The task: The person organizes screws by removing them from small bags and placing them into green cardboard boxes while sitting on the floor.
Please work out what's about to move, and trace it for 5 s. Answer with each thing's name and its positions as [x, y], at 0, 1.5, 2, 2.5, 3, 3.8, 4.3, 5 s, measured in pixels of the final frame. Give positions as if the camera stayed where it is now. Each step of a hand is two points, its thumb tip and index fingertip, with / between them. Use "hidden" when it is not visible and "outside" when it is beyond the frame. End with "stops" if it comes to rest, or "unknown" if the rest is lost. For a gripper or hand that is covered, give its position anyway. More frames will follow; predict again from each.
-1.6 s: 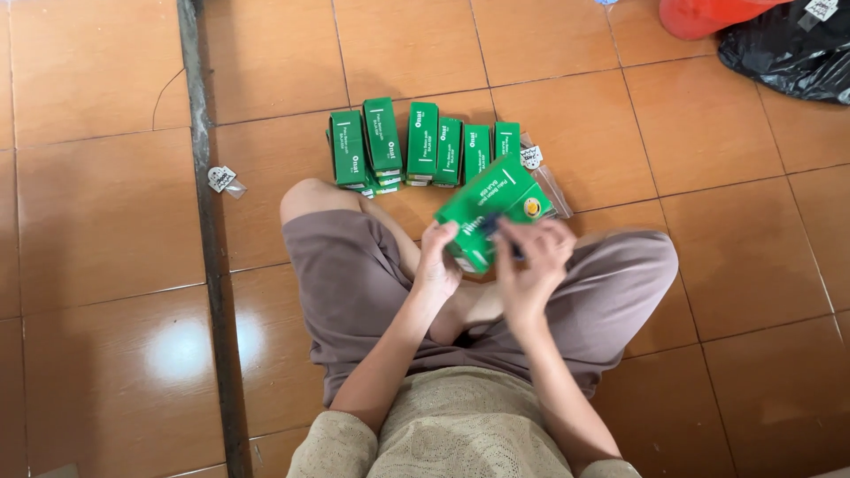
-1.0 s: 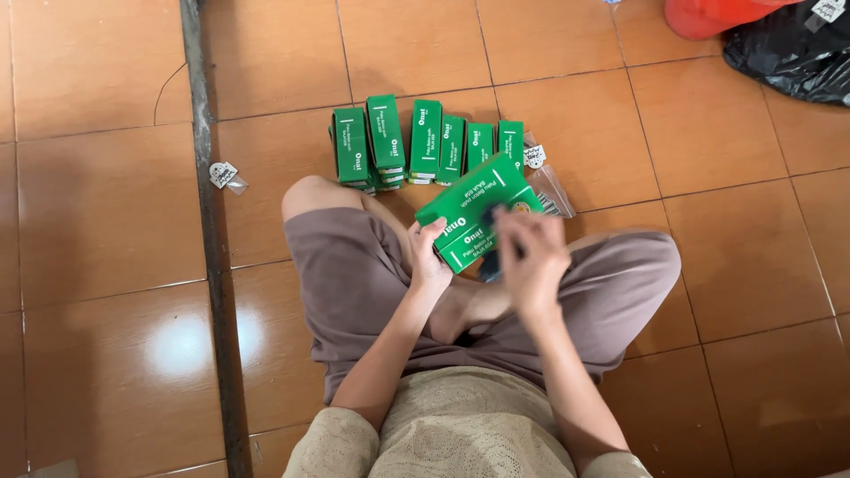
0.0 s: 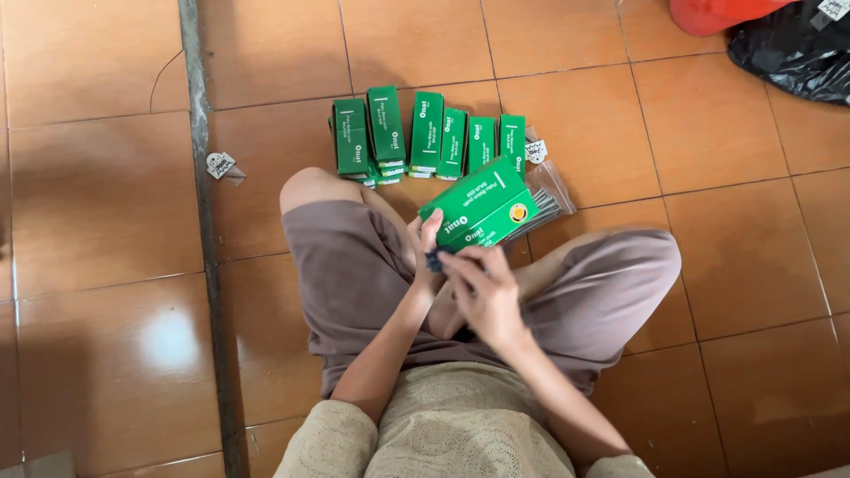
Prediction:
dark blue cloth: [437, 260] [494, 221] [518, 214] [529, 216] [522, 218] [537, 231] [527, 213] [543, 245]
left hand: [437, 206]/[433, 211] [440, 205]/[449, 224] [436, 204]/[449, 223] [442, 207]/[453, 231] [441, 206]/[449, 230] [446, 207]/[448, 221] [447, 208]/[450, 226] [448, 207]/[457, 229]
right hand: [449, 267]/[441, 257] [492, 229]/[487, 224] [514, 213]/[512, 208] [530, 209]/[529, 198] [522, 216]/[521, 205] [493, 238]/[488, 231] [531, 215]/[531, 201] [470, 260]/[463, 246]

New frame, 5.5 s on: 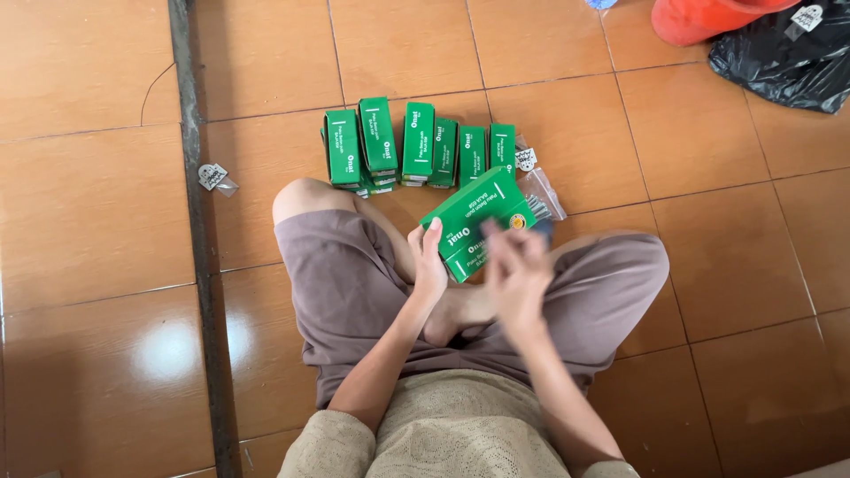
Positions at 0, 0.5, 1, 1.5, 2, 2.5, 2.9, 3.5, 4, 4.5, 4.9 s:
dark blue cloth: [518, 232] [519, 218] [510, 248] [521, 223] [490, 255] [472, 265] [526, 237] [508, 247] [539, 227] [523, 218] [482, 275]
left hand: [438, 214]/[446, 240] [439, 214]/[448, 233] [435, 215]/[444, 239] [433, 214]/[442, 233] [435, 217]/[445, 236] [436, 212]/[445, 227] [437, 211]/[448, 228] [434, 216]/[439, 212] [435, 214]/[446, 232] [437, 211]/[447, 229] [444, 214]/[452, 237]
right hand: [495, 245]/[483, 229] [524, 223]/[522, 205] [523, 215]/[522, 203] [528, 214]/[527, 206] [503, 235]/[500, 233] [472, 251]/[469, 250] [454, 266]/[454, 266] [448, 269]/[441, 261] [489, 239]/[484, 236] [525, 219]/[525, 214] [506, 237]/[504, 235]

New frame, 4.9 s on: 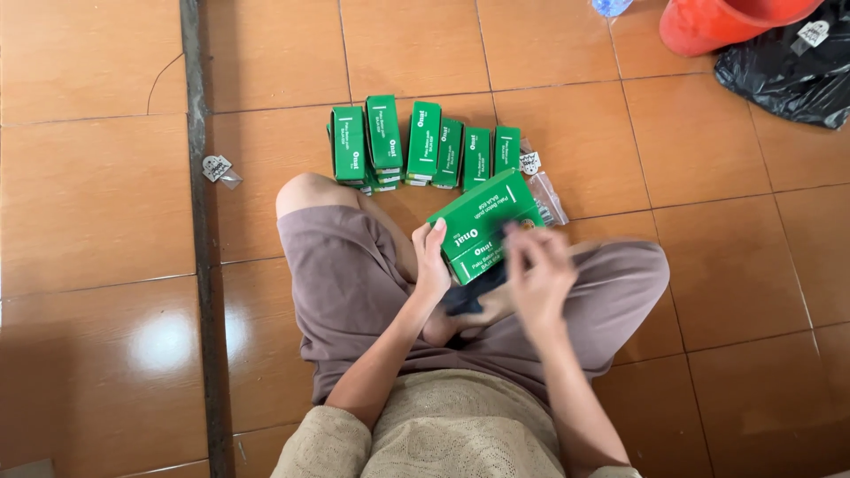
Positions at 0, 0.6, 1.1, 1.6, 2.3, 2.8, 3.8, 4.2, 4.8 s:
dark blue cloth: [485, 276] [502, 259] [483, 262] [467, 250] [498, 277] [506, 249] [502, 221] [459, 245] [457, 250]
left hand: [449, 213]/[455, 237] [449, 213]/[455, 242] [430, 214]/[458, 236] [434, 221]/[462, 239] [450, 232]/[466, 248] [451, 231]/[466, 247] [430, 224]/[465, 243] [438, 221]/[467, 241] [438, 218]/[462, 240]
right hand: [511, 239]/[509, 237] [525, 223]/[524, 226] [490, 239]/[487, 235] [469, 252]/[468, 247] [529, 219]/[527, 218] [512, 223]/[511, 221] [499, 220]/[498, 215] [463, 250]/[461, 242] [458, 255]/[458, 256]

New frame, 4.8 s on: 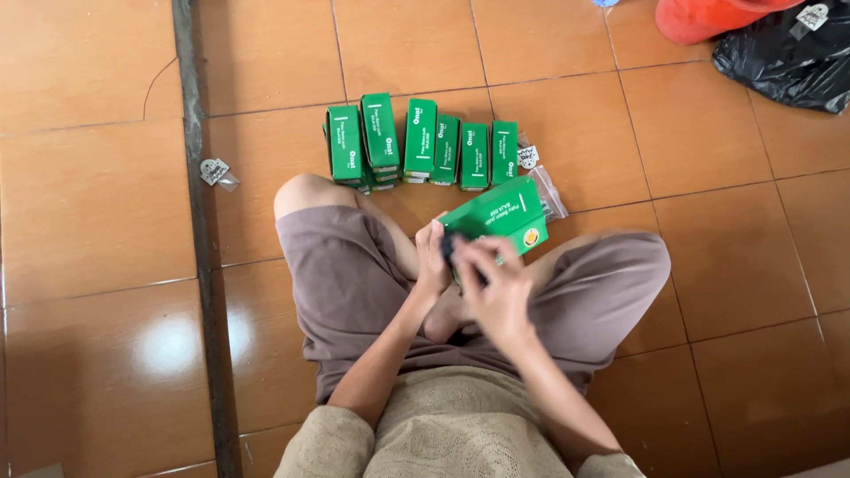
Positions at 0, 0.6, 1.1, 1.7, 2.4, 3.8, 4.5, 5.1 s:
dark blue cloth: [454, 248] [465, 239] [455, 248] [452, 244] [508, 232] [492, 223] [474, 230] [502, 240]
left hand: [436, 218]/[460, 239] [435, 217]/[458, 241] [440, 227]/[462, 248] [434, 224]/[456, 245] [437, 223]/[456, 248] [436, 226]/[455, 247] [454, 239]/[472, 229] [496, 267]/[489, 250]
right hand: [455, 253]/[455, 254] [466, 244]/[464, 240] [455, 257]/[452, 249] [453, 249]/[452, 238] [512, 214]/[513, 214] [492, 231]/[492, 226] [480, 236]/[475, 227] [512, 223]/[497, 219]

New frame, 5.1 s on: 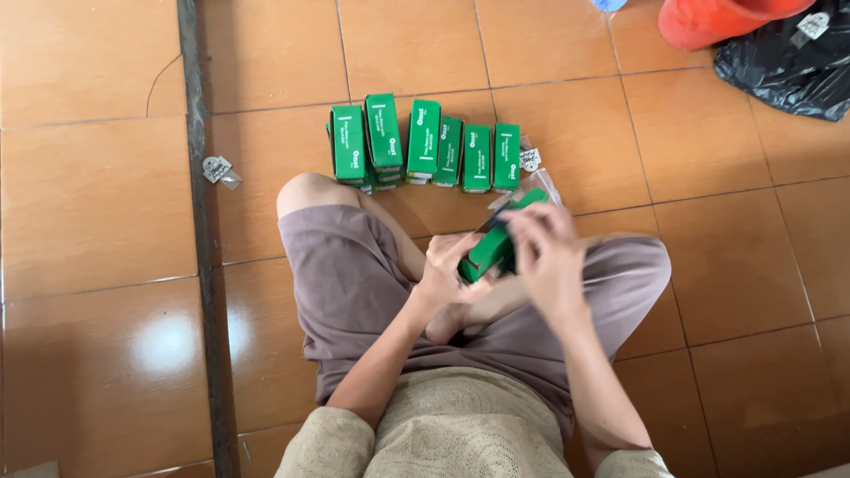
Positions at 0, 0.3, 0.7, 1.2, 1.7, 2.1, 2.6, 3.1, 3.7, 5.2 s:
green cardboard box: [501, 236] [507, 228] [503, 240] [500, 241] [502, 243] [505, 229] [502, 223] stops
dark blue cloth: [506, 242] [544, 243] [532, 253] [515, 267] [515, 271] [469, 253] [464, 247] stops
left hand: [500, 269]/[492, 252] [496, 264]/[487, 252] [498, 266]/[494, 251] [494, 268]/[490, 250] [494, 269]/[493, 250] [491, 266]/[477, 263] [480, 253]/[477, 259] [478, 254]/[474, 250] [474, 250]/[469, 254] [477, 250]/[470, 257]
right hand: [516, 225]/[501, 221] [494, 245]/[478, 240] [543, 195]/[534, 195] [535, 200]/[527, 197] [541, 200]/[533, 197] [482, 253]/[468, 249] [469, 247]/[461, 240] [484, 244]/[461, 235] [478, 246]/[453, 241] [477, 244]/[462, 240]

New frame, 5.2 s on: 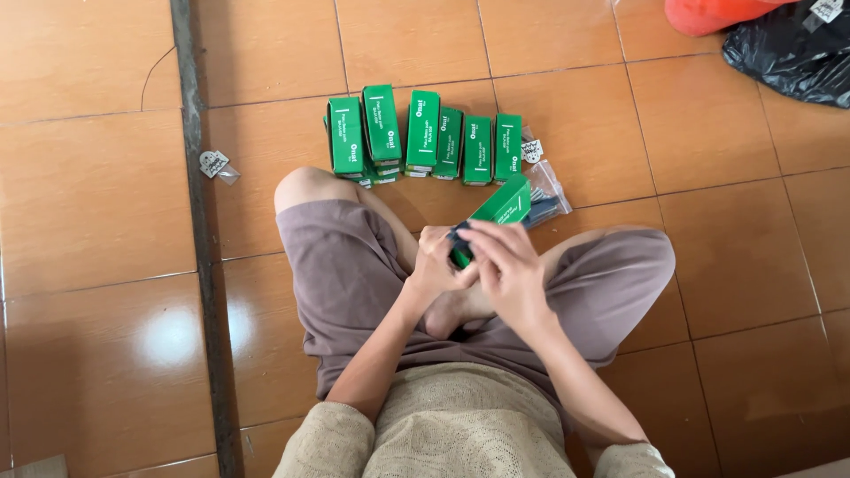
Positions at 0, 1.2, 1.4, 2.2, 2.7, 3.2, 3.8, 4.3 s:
green cardboard box: [497, 214] [487, 224] [485, 230] [491, 218] [495, 212] [496, 211] [487, 219] [495, 219]
dark blue cloth: [461, 239] [483, 223] [511, 247] [472, 229] [463, 236] [463, 236] [476, 227] [455, 247]
right hand: [476, 238]/[460, 233] [496, 217]/[482, 220] [516, 196]/[504, 192] [482, 225]/[468, 224] [473, 234]/[458, 232] [482, 236]/[457, 231] [489, 226]/[469, 224] [474, 249]/[454, 244]

